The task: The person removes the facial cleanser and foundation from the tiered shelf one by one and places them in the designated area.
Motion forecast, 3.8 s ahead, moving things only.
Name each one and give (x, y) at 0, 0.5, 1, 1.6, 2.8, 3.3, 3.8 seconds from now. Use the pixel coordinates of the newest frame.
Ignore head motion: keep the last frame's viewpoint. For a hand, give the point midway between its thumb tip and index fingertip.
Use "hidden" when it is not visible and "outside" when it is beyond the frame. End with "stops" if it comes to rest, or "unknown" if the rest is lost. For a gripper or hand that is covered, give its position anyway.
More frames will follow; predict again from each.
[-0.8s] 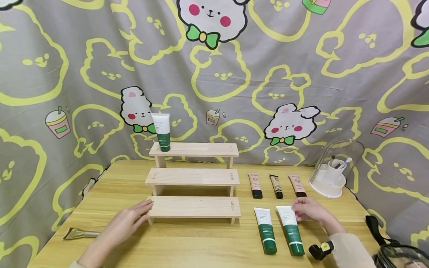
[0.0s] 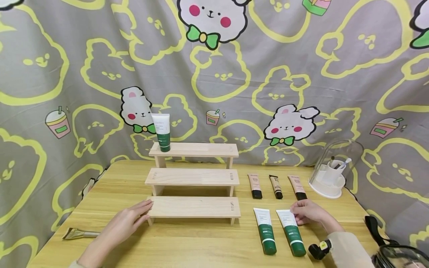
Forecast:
right hand: (292, 214) (293, 213) (294, 198) (262, 164) (192, 128) (171, 122) (166, 119)

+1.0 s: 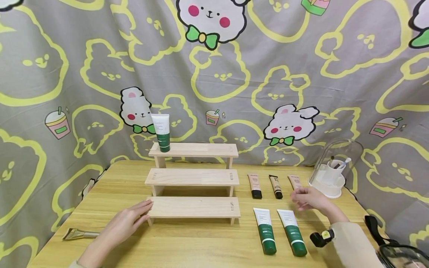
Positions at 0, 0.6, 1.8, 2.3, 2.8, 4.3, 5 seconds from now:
white and green facial cleanser tube: (162, 132) (162, 132) (162, 132) (162, 132) (162, 133) (179, 133) (218, 149)
right hand: (294, 198) (262, 164) (192, 128) (171, 122) (166, 119) (188, 118) (231, 131)

